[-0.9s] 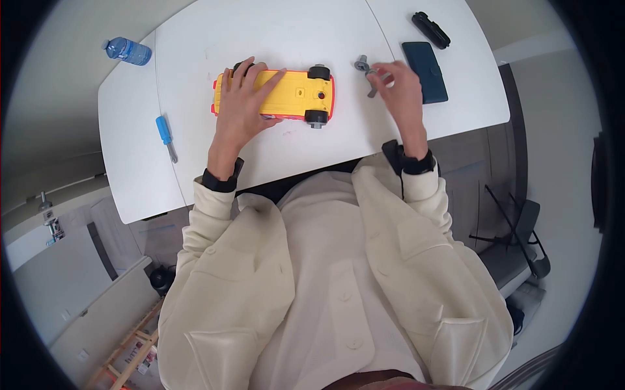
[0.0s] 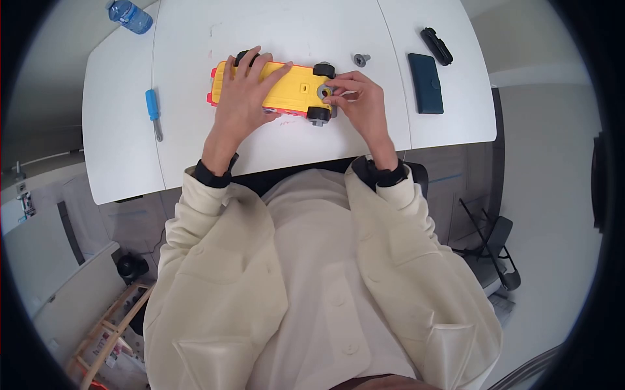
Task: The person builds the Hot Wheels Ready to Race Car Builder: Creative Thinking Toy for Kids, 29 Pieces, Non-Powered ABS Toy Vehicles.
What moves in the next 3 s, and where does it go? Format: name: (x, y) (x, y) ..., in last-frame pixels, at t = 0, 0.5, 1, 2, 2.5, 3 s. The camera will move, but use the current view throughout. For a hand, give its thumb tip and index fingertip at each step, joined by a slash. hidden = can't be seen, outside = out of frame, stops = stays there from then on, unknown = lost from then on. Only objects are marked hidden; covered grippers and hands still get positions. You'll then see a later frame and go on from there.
gray plastic screw: (361, 59) (358, 66) (329, 82) (322, 88) stops
right hand: (327, 95)/(326, 80) (355, 69)/(350, 59) (328, 87)/(318, 72) (331, 90)/(313, 74) (333, 90)/(318, 80) (331, 93)/(324, 80)

